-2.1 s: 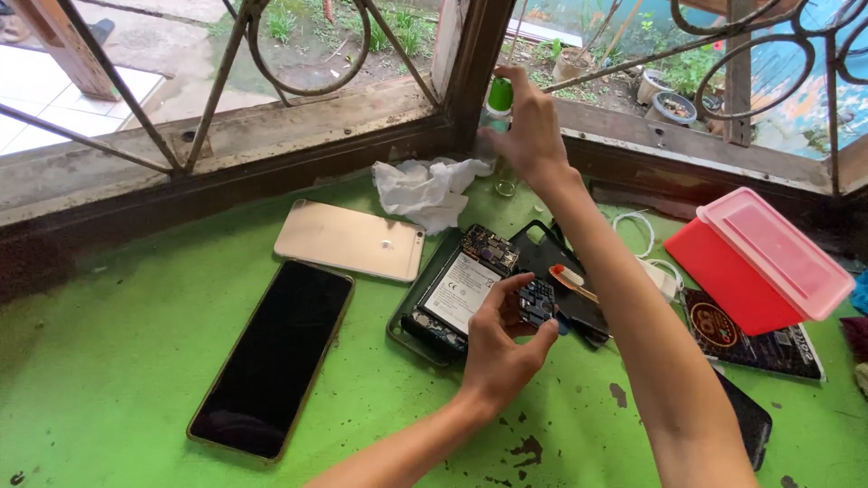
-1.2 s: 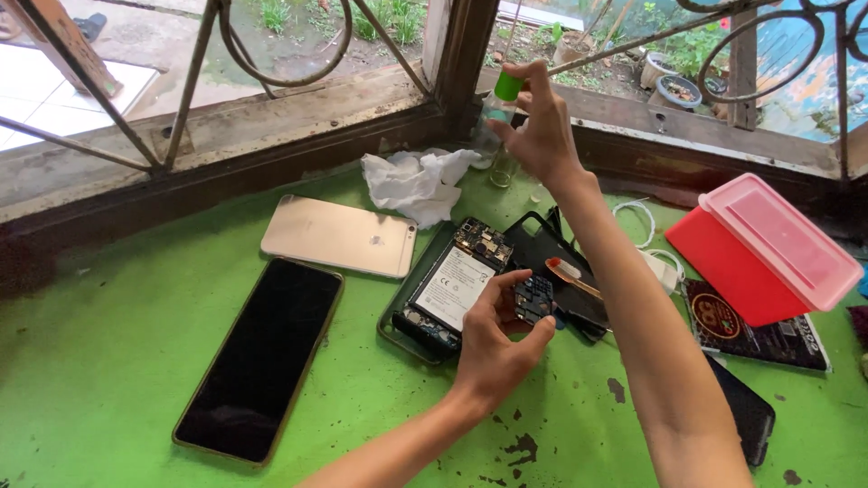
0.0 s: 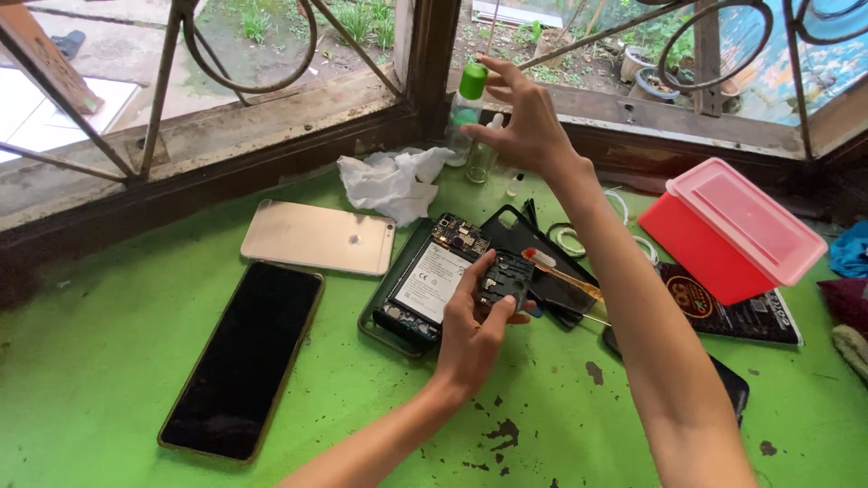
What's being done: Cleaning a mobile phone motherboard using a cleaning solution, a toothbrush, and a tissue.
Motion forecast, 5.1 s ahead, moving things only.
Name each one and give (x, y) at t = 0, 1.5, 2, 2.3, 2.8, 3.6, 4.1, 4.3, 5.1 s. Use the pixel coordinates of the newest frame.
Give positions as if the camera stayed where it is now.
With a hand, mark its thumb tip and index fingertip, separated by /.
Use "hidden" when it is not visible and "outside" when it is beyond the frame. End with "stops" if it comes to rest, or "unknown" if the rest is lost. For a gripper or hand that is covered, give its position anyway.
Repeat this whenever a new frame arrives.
small black phone board: (506, 282) (523, 286) (528, 286) (526, 284) (525, 282) (526, 283) (539, 304) (540, 299) (545, 287)
orange toothbrush: (570, 278) (598, 279) (600, 272) (604, 274) (622, 279) (622, 293) (611, 285) (618, 278) (583, 302)
left hand: (512, 297)/(493, 251) (516, 302)/(503, 269) (520, 302)/(510, 268) (517, 301)/(509, 270) (516, 302)/(508, 268) (518, 301)/(511, 268) (532, 316)/(533, 285) (529, 314)/(532, 282) (540, 314)/(531, 275)
right hand: (459, 136)/(479, 58) (614, 290)/(619, 298) (612, 284)/(616, 289) (611, 285)/(619, 290) (629, 286)/(636, 287) (631, 301)/(636, 299) (616, 292)/(623, 286) (622, 288)/(629, 284) (596, 305)/(602, 311)

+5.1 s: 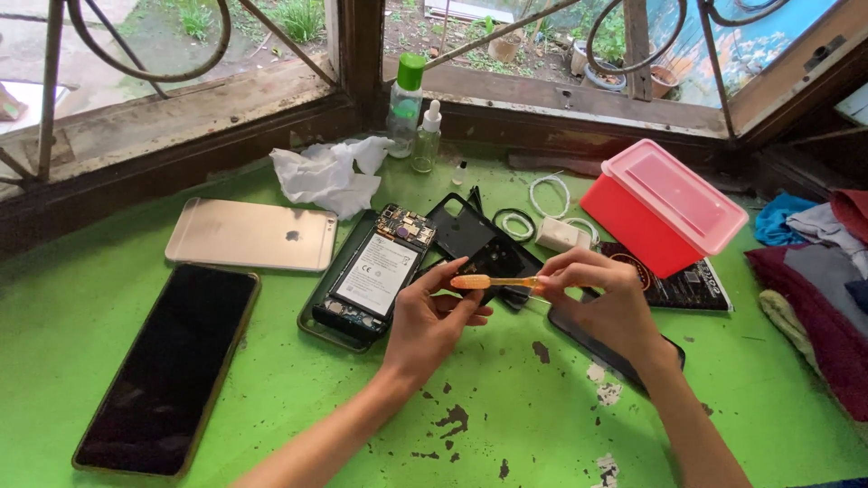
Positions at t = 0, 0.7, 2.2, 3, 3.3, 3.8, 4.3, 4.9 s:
orange toothbrush: (522, 282) (529, 284) (539, 283) (534, 278) (543, 272) (555, 271) (568, 272) (561, 260)
left hand: (481, 297)/(472, 259) (455, 275)/(464, 257) (458, 283)/(461, 262) (462, 285)/(464, 263) (459, 286)/(461, 263) stops
right hand: (535, 284)/(541, 290) (541, 288)/(550, 293) (553, 284)/(560, 289) (549, 279)/(553, 284) (555, 276)/(558, 279) (570, 277)/(574, 276) (586, 286)/(587, 278) (572, 273)/(577, 266)

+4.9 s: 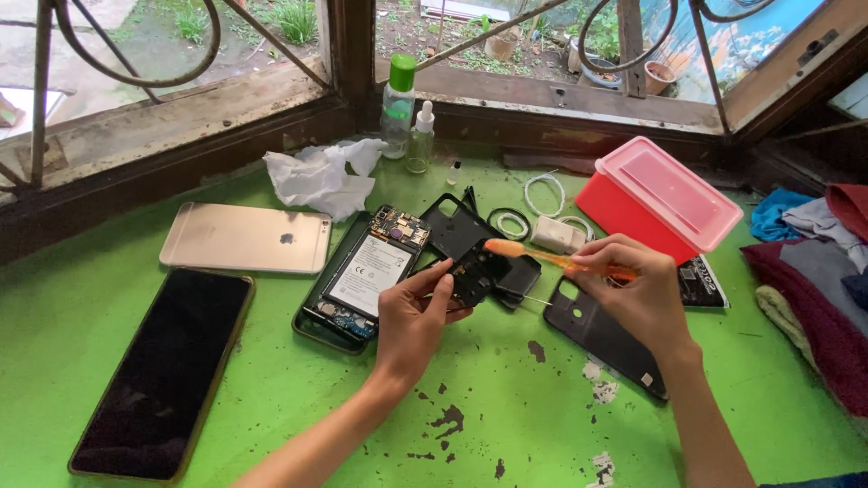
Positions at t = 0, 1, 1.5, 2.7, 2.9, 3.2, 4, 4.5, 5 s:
orange toothbrush: (556, 259) (569, 268) (564, 277) (533, 206) (517, 201) (508, 201) (523, 209) stops
large crumpled white tissue: (320, 174) (320, 174) (320, 174) (320, 174) (320, 174) (320, 174) (317, 173) (496, 170) (558, 279)
right hand: (567, 271)/(572, 264) (586, 286)/(588, 277) (582, 295)/(582, 281) (553, 222)/(553, 209) (542, 219)/(539, 206) (528, 210)/(531, 210) (358, 159)/(367, 164) (558, 131)/(559, 129) (493, 284)/(479, 283)

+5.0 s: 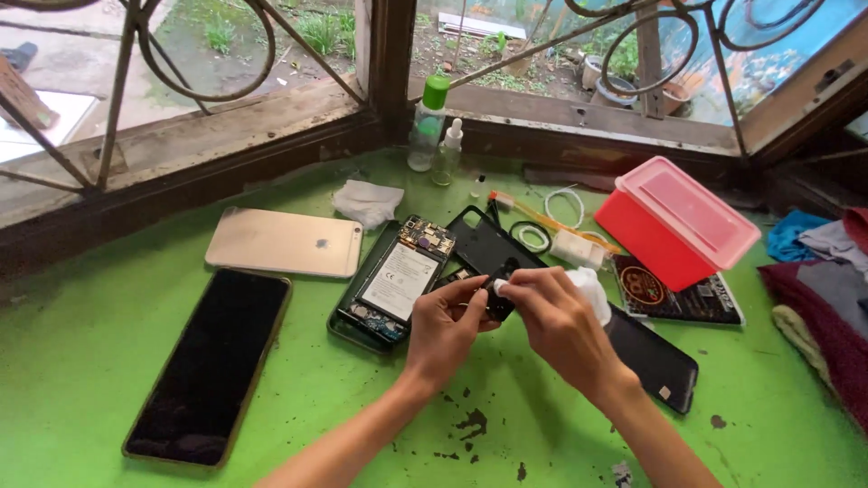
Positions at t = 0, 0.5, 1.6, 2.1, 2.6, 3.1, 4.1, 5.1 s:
large crumpled white tissue: (580, 291) (590, 271) (601, 286) (604, 286) (606, 282) (607, 280) (594, 292) (587, 282)
right hand: (516, 294)/(502, 293) (533, 279)/(515, 280) (544, 294)/(535, 290) (541, 303)/(534, 303) (547, 291)/(532, 290) (544, 289)/(531, 288) (539, 310)/(532, 308) (521, 288)/(513, 291)

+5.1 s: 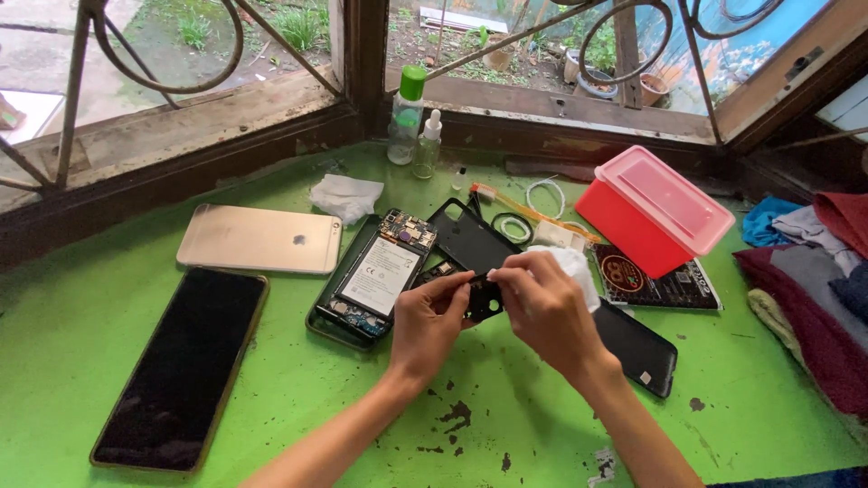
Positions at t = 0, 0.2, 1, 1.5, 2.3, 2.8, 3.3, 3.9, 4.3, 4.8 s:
large crumpled white tissue: (567, 270) (571, 269) (569, 270) (567, 277) (562, 282) (582, 282) (584, 283) (584, 270) (580, 278) (581, 287)
right hand: (503, 279)/(495, 282) (509, 277)/(498, 282) (507, 280)/(497, 286) (504, 287)/(494, 295) (505, 303)/(491, 311) (520, 297)/(511, 303) (522, 293)/(512, 300) (523, 285)/(512, 287) (512, 282)/(507, 286) (511, 299)/(506, 301)

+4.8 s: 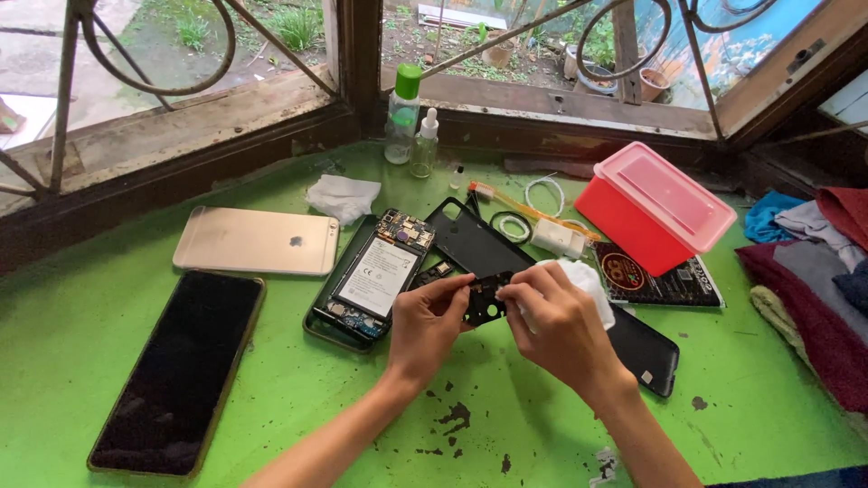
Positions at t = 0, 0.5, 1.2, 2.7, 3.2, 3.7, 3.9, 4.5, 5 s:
large crumpled white tissue: (579, 286) (587, 280) (594, 287) (575, 291) (571, 296) (564, 313) (547, 320) (549, 320) (536, 323)
left hand: (469, 292)/(476, 276) (471, 294)/(477, 279) (468, 293)/(475, 275) (483, 293)/(485, 271) (479, 292)/(481, 272) (473, 290)/(474, 269) (481, 293)/(478, 270) (488, 302)/(488, 275) (489, 303)/(489, 276)
right hand: (509, 299)/(504, 300) (516, 283)/(510, 287) (523, 286)/(516, 292) (503, 288)/(495, 287) (498, 304)/(495, 305) (501, 317)/(501, 314) (505, 302)/(496, 304) (501, 294)/(492, 295) (491, 297)/(484, 296)

